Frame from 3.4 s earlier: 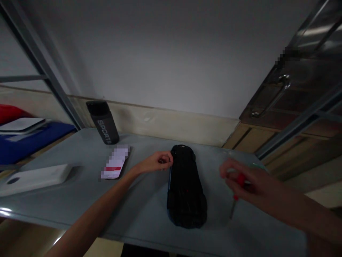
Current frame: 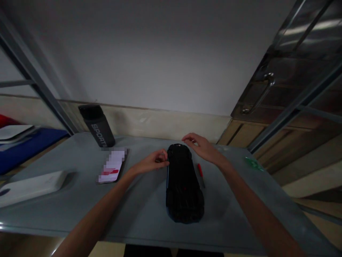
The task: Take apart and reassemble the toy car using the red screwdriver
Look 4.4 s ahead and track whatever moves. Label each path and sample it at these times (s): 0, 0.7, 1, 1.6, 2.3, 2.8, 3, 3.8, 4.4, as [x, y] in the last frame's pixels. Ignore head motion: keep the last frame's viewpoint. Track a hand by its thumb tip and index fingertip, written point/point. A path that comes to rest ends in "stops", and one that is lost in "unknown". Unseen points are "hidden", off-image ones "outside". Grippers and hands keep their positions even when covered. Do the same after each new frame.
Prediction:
black toy car chassis: [183, 183] [183, 184] [184, 184] [184, 184] [185, 185] [210, 179] [217, 183] [213, 186] [214, 187]
left hand: [171, 165]/[166, 162] [170, 164]/[166, 164] [171, 165]/[166, 165] [172, 165]/[171, 154] [171, 165]/[173, 156] stops
right hand: [186, 143]/[184, 147] [181, 140]/[179, 141] [182, 139]/[179, 138] [184, 137]/[180, 137] [166, 185]/[158, 160] [210, 167]/[205, 160] [228, 174]/[221, 167] [214, 169]/[208, 168] [213, 170]/[208, 167]

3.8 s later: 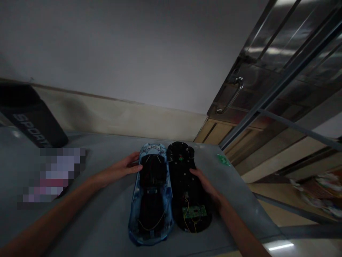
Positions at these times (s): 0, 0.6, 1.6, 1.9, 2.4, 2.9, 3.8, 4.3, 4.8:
blue toy car body shell: [152, 192] [152, 192] [153, 192] [153, 192] [151, 187] [151, 185] stops
left hand: [144, 166]/[148, 155] [144, 165]/[149, 155] [144, 166]/[149, 154] [145, 165]/[148, 154] [142, 162]/[143, 149] [142, 162]/[143, 149] [142, 161]/[144, 150] stops

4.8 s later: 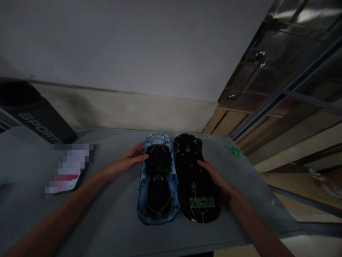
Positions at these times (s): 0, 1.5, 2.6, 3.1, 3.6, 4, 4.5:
black toy car chassis: [194, 177] [194, 177] [193, 178] [194, 178] [200, 175] [210, 169] [211, 157]
right hand: [195, 160]/[190, 162] [194, 161]/[189, 162] [194, 160]/[190, 162] [194, 161]/[189, 162] [202, 158]/[195, 165] [212, 152]/[198, 159] [225, 147]/[204, 145]

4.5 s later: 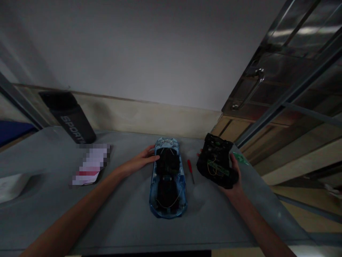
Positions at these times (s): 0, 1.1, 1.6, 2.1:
black toy car chassis: [216, 161] [229, 156] [203, 167] [171, 181]
right hand: [230, 152]/[210, 149] [248, 153]/[227, 145] unknown

